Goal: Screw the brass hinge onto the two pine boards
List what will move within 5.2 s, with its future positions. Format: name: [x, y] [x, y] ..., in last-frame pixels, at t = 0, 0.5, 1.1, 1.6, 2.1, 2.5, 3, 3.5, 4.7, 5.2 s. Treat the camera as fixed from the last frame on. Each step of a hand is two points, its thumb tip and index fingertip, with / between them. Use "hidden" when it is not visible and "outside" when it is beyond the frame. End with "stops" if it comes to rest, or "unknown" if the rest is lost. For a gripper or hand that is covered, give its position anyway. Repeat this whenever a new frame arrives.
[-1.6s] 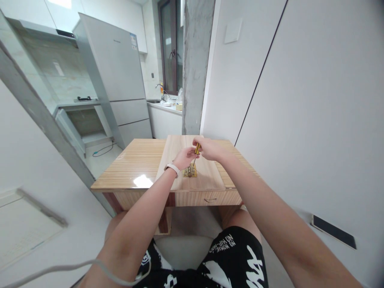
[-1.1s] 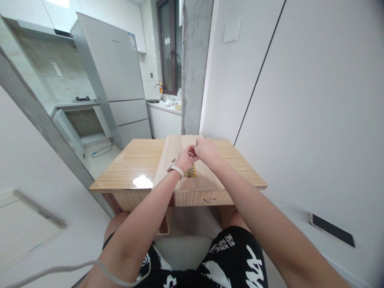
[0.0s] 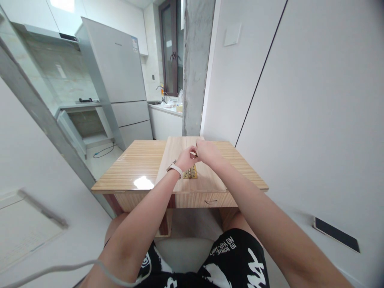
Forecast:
yellow and black screwdriver: [196, 154] [196, 153] [196, 153] [198, 154] [206, 150] [218, 163] [206, 164] [199, 164] [192, 162] [192, 161]
left hand: [201, 159]/[199, 153] [200, 157]/[201, 154] [197, 163]/[197, 156] [193, 168]/[196, 167] [192, 160]/[193, 161] [179, 163]/[179, 163] [181, 164]/[183, 164] [179, 167]/[181, 167] stops
right hand: [196, 149]/[198, 148] [200, 154]/[195, 152] [195, 150]/[196, 150] [200, 156]/[196, 156] [209, 149]/[204, 150] [222, 163]/[220, 161] [210, 164]/[208, 163] [200, 163]/[198, 163] [190, 159]/[193, 160] [189, 158]/[192, 159]

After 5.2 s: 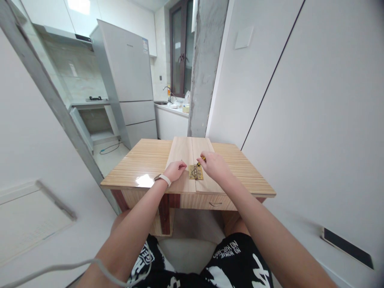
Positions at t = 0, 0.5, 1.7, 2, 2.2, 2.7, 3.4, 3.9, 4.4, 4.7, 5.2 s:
yellow and black screwdriver: [200, 162] [195, 159] [194, 160] [194, 156] stops
left hand: [185, 168]/[187, 168] [185, 168]/[187, 168] [188, 168]/[189, 166] [197, 160]/[197, 154] [196, 159]/[196, 158] [198, 160]/[197, 157] [196, 161]/[197, 156] stops
right hand: [198, 159]/[201, 160] [191, 156]/[197, 157] [193, 156]/[192, 157] [195, 156]/[192, 155] [194, 155]/[194, 150] [193, 147]/[198, 149] [194, 153]/[191, 153] [194, 149]/[195, 152] [194, 153]/[192, 154] [196, 155]/[191, 150] [194, 151]/[196, 154]

